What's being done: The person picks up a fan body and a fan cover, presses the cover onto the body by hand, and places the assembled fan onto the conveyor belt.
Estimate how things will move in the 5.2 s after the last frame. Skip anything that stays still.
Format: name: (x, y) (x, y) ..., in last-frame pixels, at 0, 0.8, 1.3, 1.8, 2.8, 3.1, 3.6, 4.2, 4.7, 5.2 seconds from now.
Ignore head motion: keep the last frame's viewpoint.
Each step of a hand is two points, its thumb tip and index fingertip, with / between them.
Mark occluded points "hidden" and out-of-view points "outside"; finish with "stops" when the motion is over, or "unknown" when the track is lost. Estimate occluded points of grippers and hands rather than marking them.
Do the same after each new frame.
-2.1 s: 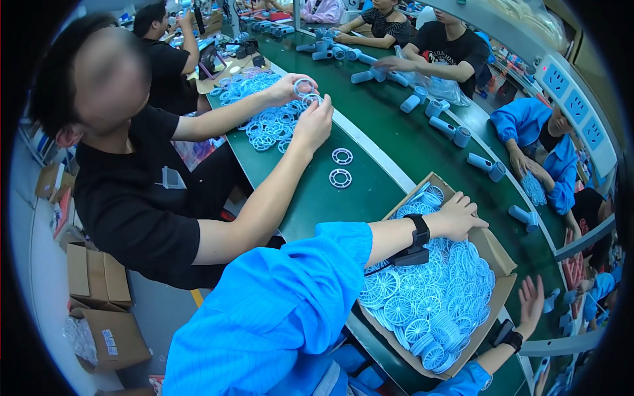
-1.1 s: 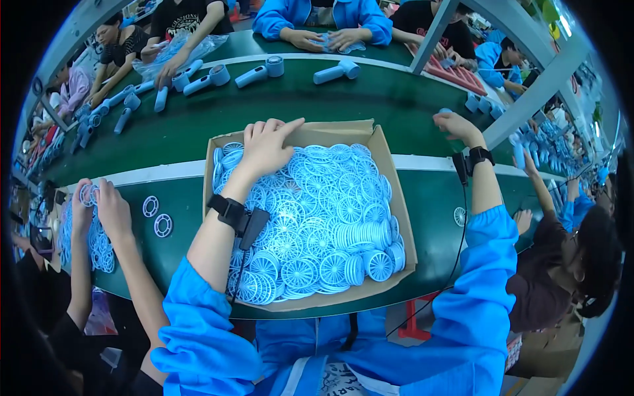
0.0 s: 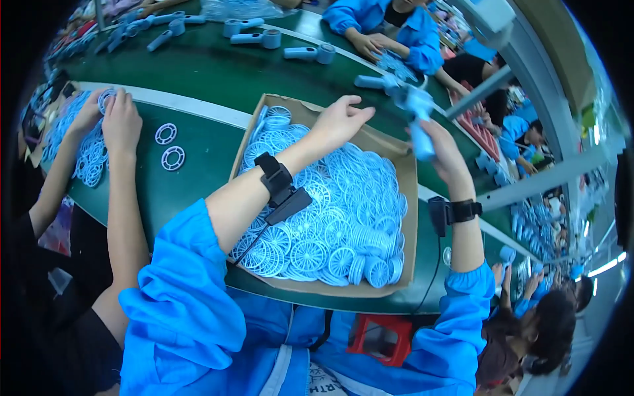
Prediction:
light blue handheld fan body: (419, 119) (336, 103) (343, 106) (361, 118) (361, 118) (367, 117) (377, 104) (375, 103) (379, 103) (360, 121)
round blue spoked fan cover: hidden hidden hidden (370, 135) (364, 142) (359, 130) (373, 119) (372, 123) (369, 126) (363, 110)
left hand: (365, 112)/(362, 108) (345, 105)/(316, 73) (348, 106)/(325, 78) (350, 106)/(349, 117) (359, 120)/(351, 105) (361, 124)/(350, 98) (369, 121)/(360, 74) (367, 116)/(356, 77) (363, 119)/(356, 90) (350, 125)/(344, 92)
right hand: (415, 123)/(407, 122) (348, 156)/(344, 145) (354, 169)/(344, 155) (375, 127)/(379, 96) (367, 134)/(369, 106) (367, 123)/(374, 104) (368, 121)/(367, 111) (380, 122)/(370, 111) (391, 126)/(362, 115) (358, 126)/(368, 107)

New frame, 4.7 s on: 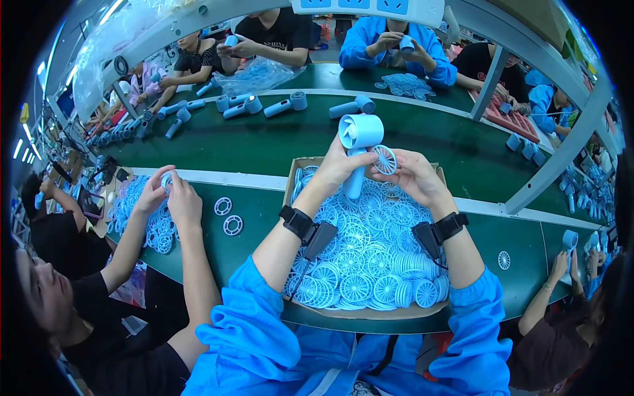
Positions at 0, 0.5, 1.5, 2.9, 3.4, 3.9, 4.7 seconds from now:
light blue handheld fan body: (359, 148) (360, 164) (362, 162) (384, 159) (333, 166) (339, 160) (343, 158)
round blue spoked fan cover: (383, 159) (375, 146) (380, 147) (388, 152) (363, 129) (352, 141) hidden
left hand: (376, 155)/(365, 129) (372, 162)/(359, 133) (378, 168)/(365, 128) (394, 167)/(385, 128) (380, 145)/(365, 123) (345, 128)/(350, 125) (326, 132)/(341, 134)
right hand: (400, 154)/(376, 151) (376, 162)/(379, 142) (380, 165)/(382, 146) (397, 145)/(387, 134) (370, 167)/(366, 160) (369, 176)/(375, 167) (368, 168)/(367, 175)

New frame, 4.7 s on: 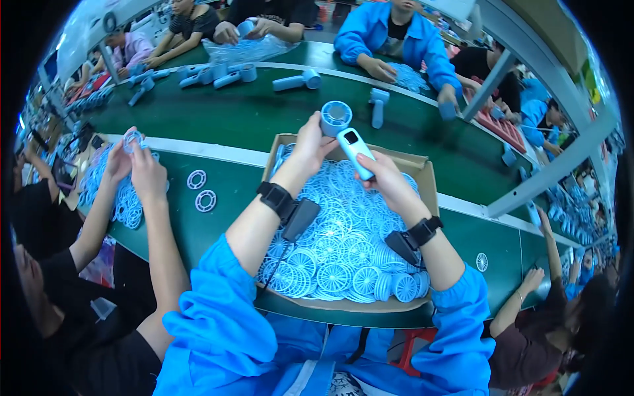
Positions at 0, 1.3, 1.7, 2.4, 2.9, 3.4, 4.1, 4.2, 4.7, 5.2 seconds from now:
light blue handheld fan body: (346, 139) (408, 140) stops
stack of blue fan covers: hidden hidden hidden hidden hidden hidden (391, 221) (383, 207) (374, 160) (374, 143)
left hand: (319, 111)/(335, 115) (352, 133)/(359, 138) (354, 154)/(353, 156) (361, 195)/(361, 172) (382, 219)/(387, 179) (389, 227)/(392, 191) (389, 237)/(396, 218) (384, 221)/(390, 204) (379, 172)/(380, 146) (383, 161)/(378, 129)
right hand: (360, 153)/(357, 160) (383, 148)/(374, 145) (362, 167)/(355, 164) (369, 169)/(366, 162) (371, 157)/(364, 164) (373, 147)/(363, 162) (377, 148)/(365, 162) (385, 142)/(370, 158) (380, 154)/(371, 140) (381, 154)/(374, 128)

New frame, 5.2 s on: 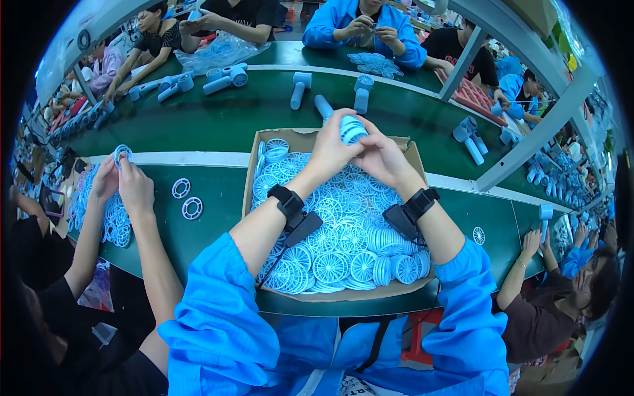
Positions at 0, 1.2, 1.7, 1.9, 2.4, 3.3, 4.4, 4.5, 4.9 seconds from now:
stack of blue fan covers: (353, 130) (354, 131) (343, 140) (334, 137) (342, 142) (346, 145) (336, 147) (340, 148) (336, 157)
left hand: (364, 146)/(355, 115) (343, 113)/(356, 123) (334, 119)/(349, 128) (328, 115)/(344, 125) (339, 122)/(346, 124) (356, 141)/(341, 126) (350, 149)/(337, 137) (353, 148)/(341, 137) (350, 157)/(341, 142)
right hand: (361, 138)/(351, 115) (367, 125)/(364, 124) (362, 143)/(352, 134) (348, 153)/(336, 139) (346, 156)/(342, 144) (345, 163)/(343, 125) (343, 163)/(340, 136) (344, 164)/(343, 135) (350, 157)/(352, 127)

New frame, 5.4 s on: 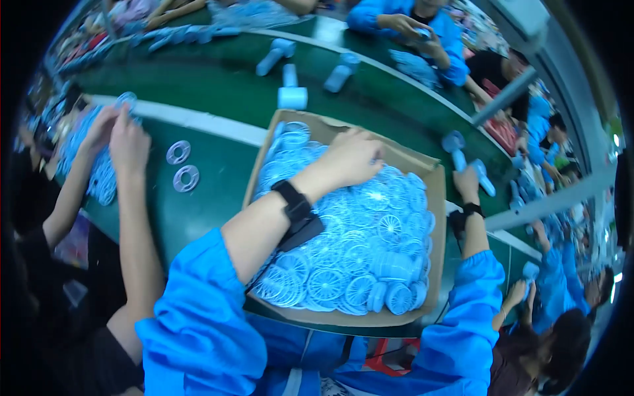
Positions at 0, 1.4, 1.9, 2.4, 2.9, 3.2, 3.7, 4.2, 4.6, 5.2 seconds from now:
light blue handheld fan body: (457, 151) (368, 118) (378, 118) (367, 118) (367, 138) (365, 139) (368, 150) (374, 145) (369, 148) (354, 152)
round blue spoked fan cover: hidden (378, 128) (391, 126) (386, 121) (386, 118) (387, 120) (380, 120) (385, 118) (382, 127) (372, 133)
left hand: (377, 160)/(376, 154) (381, 125)/(350, 64) (380, 127)/(364, 61) (378, 120)/(349, 64) (373, 141)/(371, 91) (375, 142)/(372, 93) (385, 155)/(375, 110) (379, 116)/(383, 102) (390, 145)/(380, 107) (370, 118)/(372, 120)
right hand: (455, 170)/(465, 169) (385, 128)/(380, 117) (385, 129)/(385, 116) (378, 138)/(388, 116) (377, 136)/(392, 114) (378, 138)/(391, 115) (379, 132)/(386, 110) (384, 129)/(389, 102) (401, 122)/(384, 105) (389, 125)/(372, 113)

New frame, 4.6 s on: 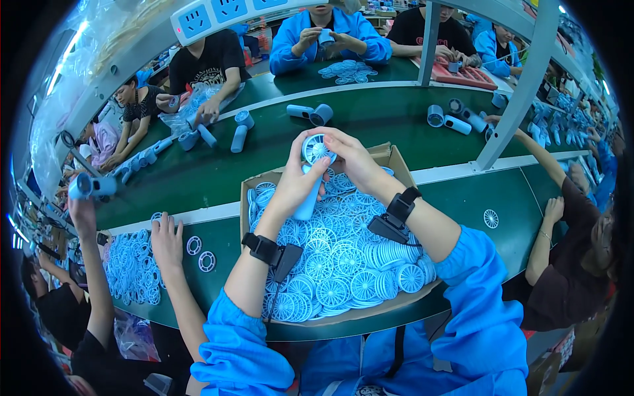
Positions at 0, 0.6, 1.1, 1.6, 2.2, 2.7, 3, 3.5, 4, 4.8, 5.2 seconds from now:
light blue handheld fan body: (312, 173) (309, 181) (309, 181) (298, 164) (293, 132) stops
round blue spoked fan cover: (318, 149) (317, 157) (319, 158) (292, 137) hidden hidden hidden hidden hidden hidden hidden
light blue handheld fan body: (448, 120) (448, 120) (448, 120) (448, 120) (448, 120) (448, 120) (448, 120) (438, 118) (401, 95) (295, 163) (287, 165)
left hand: (330, 160)/(311, 134) (307, 148)/(317, 147) (308, 149)/(318, 145) (295, 147)/(284, 137) (292, 152)/(301, 154) (328, 193)/(329, 192) (325, 196)/(327, 195) (325, 195)/(327, 194) (336, 173)/(339, 182) (309, 152)/(273, 133) (301, 151)/(282, 139)
right hand: (327, 137)/(310, 132) (323, 144)/(309, 142) (322, 146)/(308, 144) (304, 165)/(311, 156) (307, 159)/(295, 160) (444, 118)/(438, 114) (454, 131)/(454, 125) (423, 140)/(429, 129) (391, 118)/(384, 103) (329, 203)/(322, 189) (329, 190)/(324, 187)

